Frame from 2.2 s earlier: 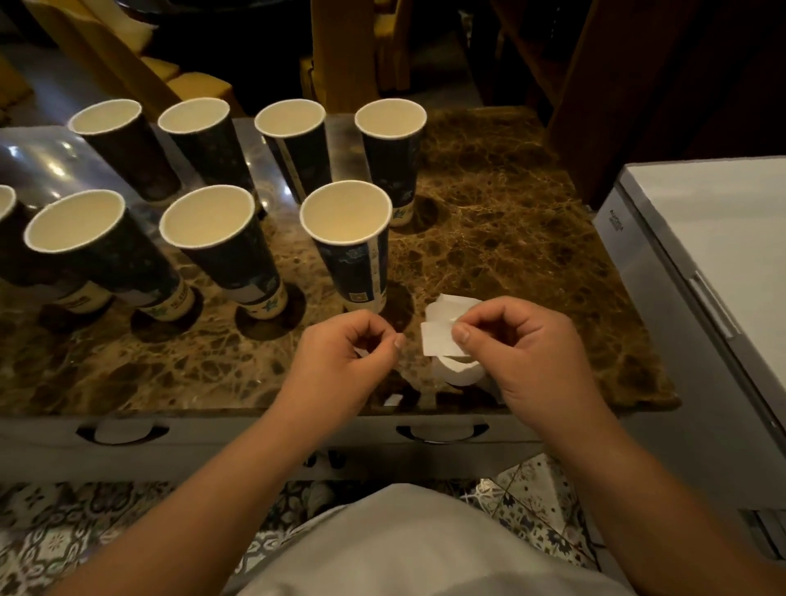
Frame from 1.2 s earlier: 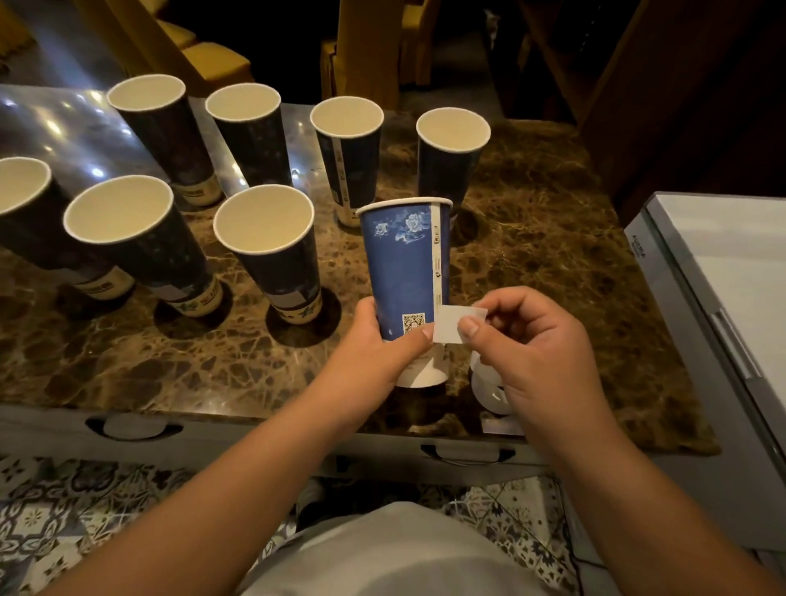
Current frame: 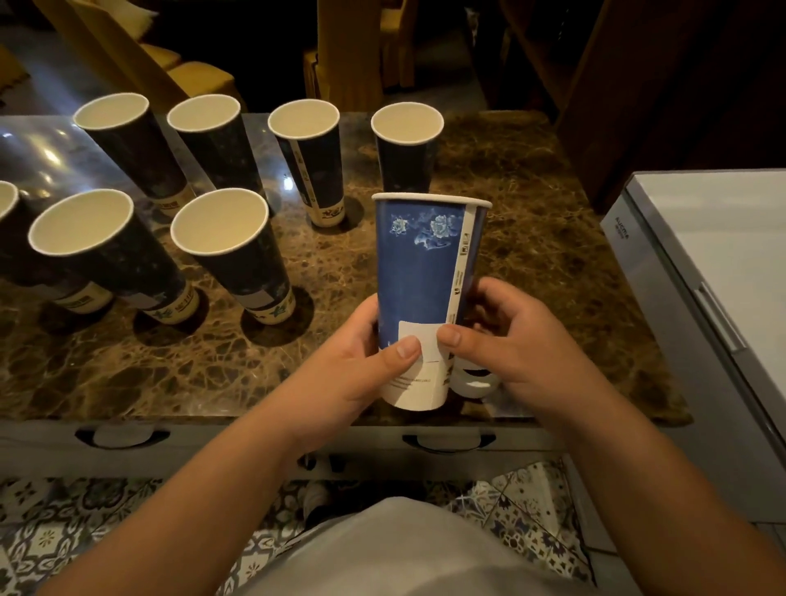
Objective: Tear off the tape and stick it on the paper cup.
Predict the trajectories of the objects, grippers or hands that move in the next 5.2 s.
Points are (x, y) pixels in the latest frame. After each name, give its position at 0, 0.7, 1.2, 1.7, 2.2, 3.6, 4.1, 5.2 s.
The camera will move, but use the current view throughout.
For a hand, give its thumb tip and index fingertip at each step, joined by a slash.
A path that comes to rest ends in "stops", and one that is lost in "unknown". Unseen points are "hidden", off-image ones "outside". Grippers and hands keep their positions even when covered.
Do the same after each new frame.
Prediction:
blue paper cup: (425, 295) (385, 263) (391, 263) (389, 255) stops
roll of white sticker labels: (474, 379) (474, 379) (474, 379) (476, 363) (476, 361) (474, 366) (481, 375) (488, 372)
white sticker label: (421, 342) (393, 313) (388, 301) (390, 312) stops
white sticker label: hidden hidden hidden hidden hidden hidden (521, 353) (536, 390)
left hand: (423, 348)/(422, 295) (379, 309)/(364, 253) (377, 315)/(354, 265) (467, 368)/(476, 325) (448, 366)/(453, 375) (481, 369)/(493, 371) (463, 352)/(471, 352) (519, 380)/(521, 395)
right hand: (439, 336)/(434, 286) (401, 302)/(410, 237) (415, 300)/(425, 243) (478, 369)/(484, 369) (541, 369)/(535, 351) (489, 373)/(487, 376) (537, 353)/(532, 362) (549, 384)/(533, 360)

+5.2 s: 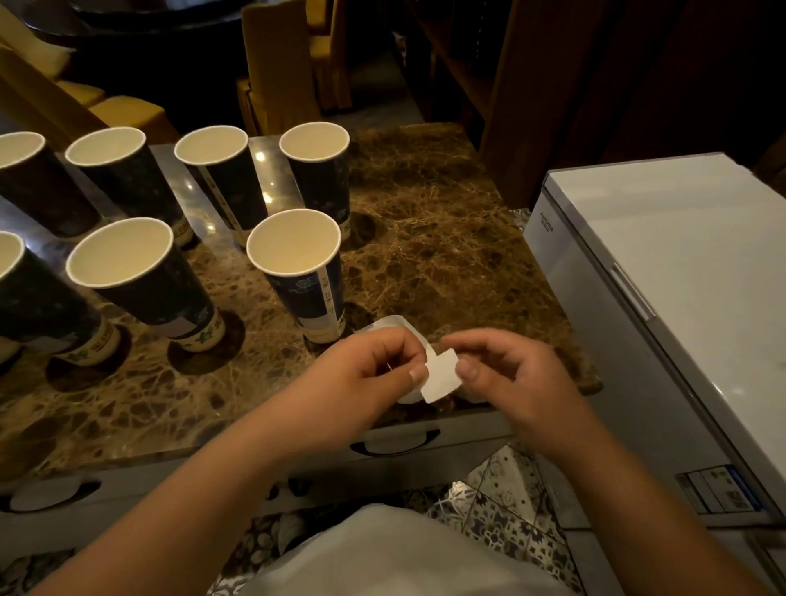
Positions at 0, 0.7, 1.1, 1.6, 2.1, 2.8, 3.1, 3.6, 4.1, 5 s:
blue paper cup: (37, 187) (37, 187) (37, 187) (37, 187) (36, 189) outside outside outside outside outside
white sticker label: (441, 375) (355, 343) (79, 341) outside outside outside outside outside outside outside
left hand: (425, 368)/(427, 382) (343, 364)/(343, 364) (55, 351)/(36, 352) outside (33, 205)/(17, 155) outside outside outside outside outside
right hand: (450, 368)/(439, 348) (351, 350)/(340, 323) (40, 340)/(45, 342) outside outside outside outside outside outside outside

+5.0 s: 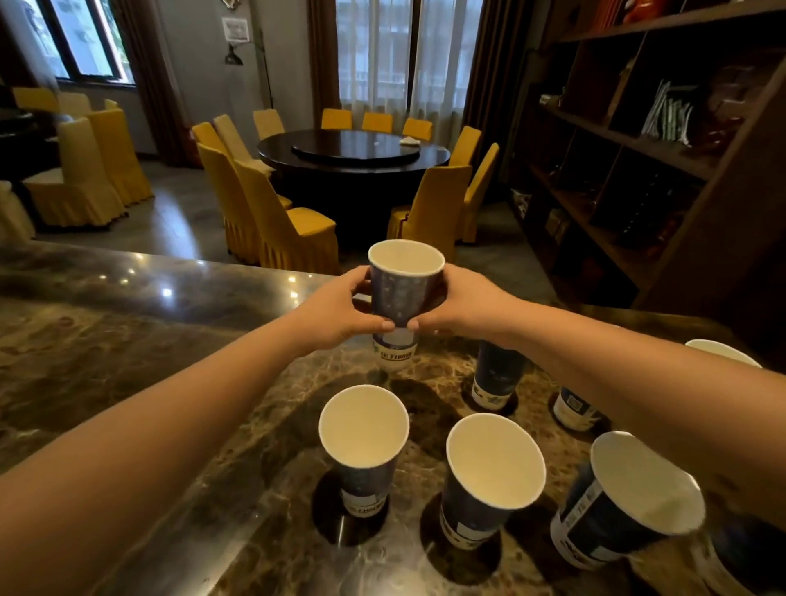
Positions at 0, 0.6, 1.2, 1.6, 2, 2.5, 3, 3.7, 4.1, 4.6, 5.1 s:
blue paper cup: (402, 299) (392, 338) (388, 347) stops
white sticker label: (397, 335) (389, 371) stops
left hand: (394, 325)/(388, 271) (383, 366)/(379, 323) (407, 334)/(375, 258) (701, 546)/(636, 342) outside outside outside outside outside outside outside
right hand: (405, 325)/(412, 269) (394, 362)/(389, 333) (455, 362)/(461, 291) (663, 546)/(691, 360) outside outside outside outside outside outside outside

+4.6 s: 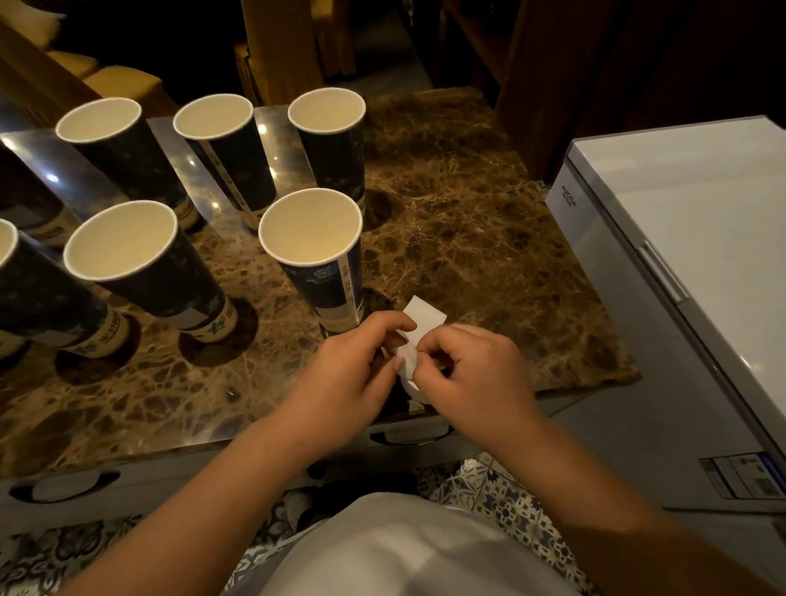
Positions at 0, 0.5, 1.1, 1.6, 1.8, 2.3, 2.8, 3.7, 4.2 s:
blue paper cup: (125, 156) (125, 156) (125, 156) (125, 156) (125, 156) (125, 156) (129, 166) outside outside
roll of white sticker labels: (418, 366) (430, 363) (408, 350) stops
white sticker label: hidden (489, 302) (444, 337) (420, 391) (375, 374) (145, 297) outside outside outside
left hand: (403, 357)/(415, 319) (415, 365)/(418, 334) (426, 351)/(433, 364) (406, 394)/(408, 405) (355, 390)/(357, 397) outside (82, 146)/(62, 66) outside outside
right hand: (415, 351)/(418, 364) (506, 299)/(495, 312) (468, 355)/(467, 350) (419, 383)/(415, 366) (372, 404)/(361, 321) (82, 319)/(84, 279) outside outside outside

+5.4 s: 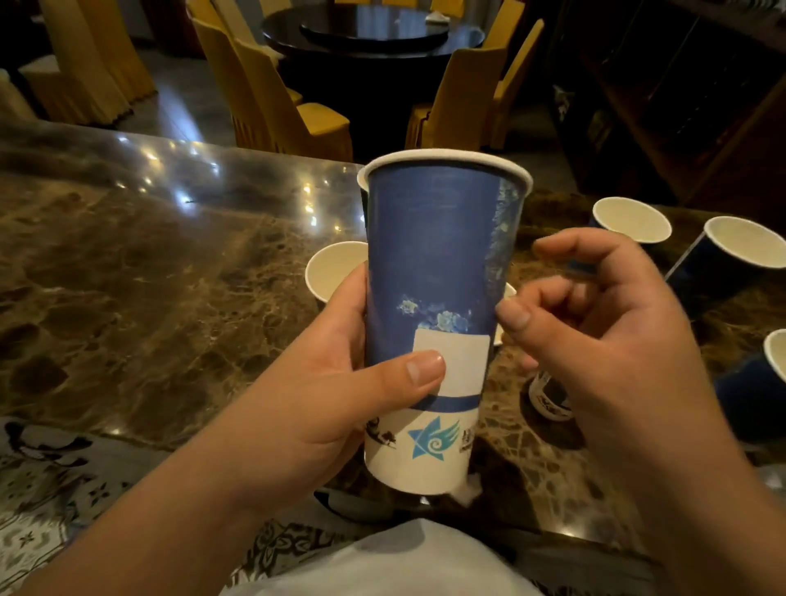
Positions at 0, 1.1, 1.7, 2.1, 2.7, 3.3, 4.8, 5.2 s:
blue paper cup: (432, 313) (504, 176) (492, 225) (505, 228) stops
white sticker label: (450, 362) (498, 215) (486, 257) (490, 259) (490, 259) hidden hidden hidden
left hand: (439, 369)/(443, 260) (512, 168)/(508, 113) (494, 225)/(495, 176) (527, 196)/(506, 129) outside outside outside outside
right hand: (478, 321)/(526, 247) (517, 162)/(537, 92) (503, 231)/(512, 182) (524, 226)/(532, 153) outside outside outside outside

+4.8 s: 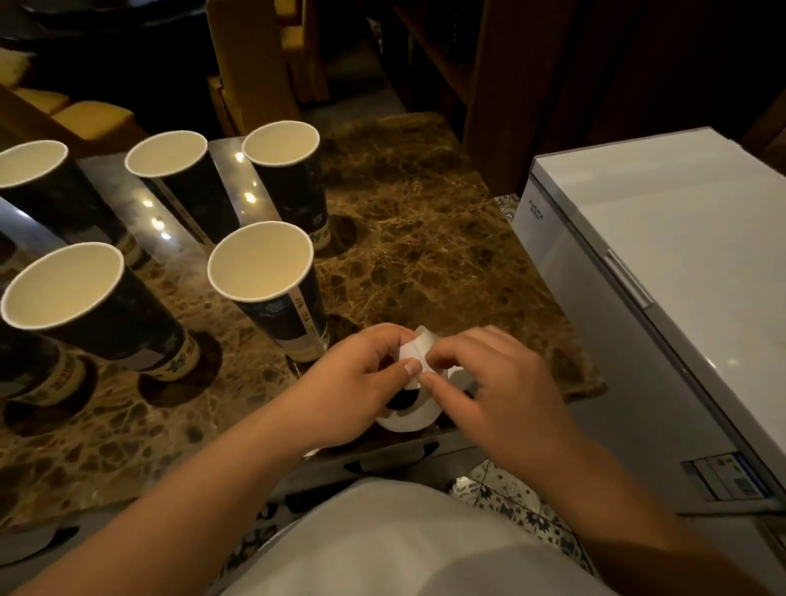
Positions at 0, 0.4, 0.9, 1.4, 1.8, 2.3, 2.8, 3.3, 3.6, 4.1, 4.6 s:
blue paper cup: (184, 187) (184, 187) (184, 187) (184, 187) (184, 187) (184, 187) (184, 187) (193, 199) (177, 148) outside outside
white sticker label: hidden hidden (442, 388) (474, 320) (436, 369) (352, 387) (108, 300) (38, 289) (27, 241) outside outside
left hand: (421, 358)/(440, 357) (413, 352)/(425, 362) (406, 358)/(420, 360) (421, 354)/(401, 291) (420, 360)/(426, 382) (351, 388)/(345, 397) outside/(3, 174) (211, 193)/(181, 133) (174, 123)/(141, 59) outside outside
right hand: (423, 371)/(431, 367) (419, 358)/(422, 361) (434, 354)/(430, 364) (498, 321)/(489, 323) (453, 378)/(457, 351) (365, 376)/(358, 364) (109, 287)/(136, 280) (58, 290)/(62, 255) (24, 242)/(51, 209) outside outside

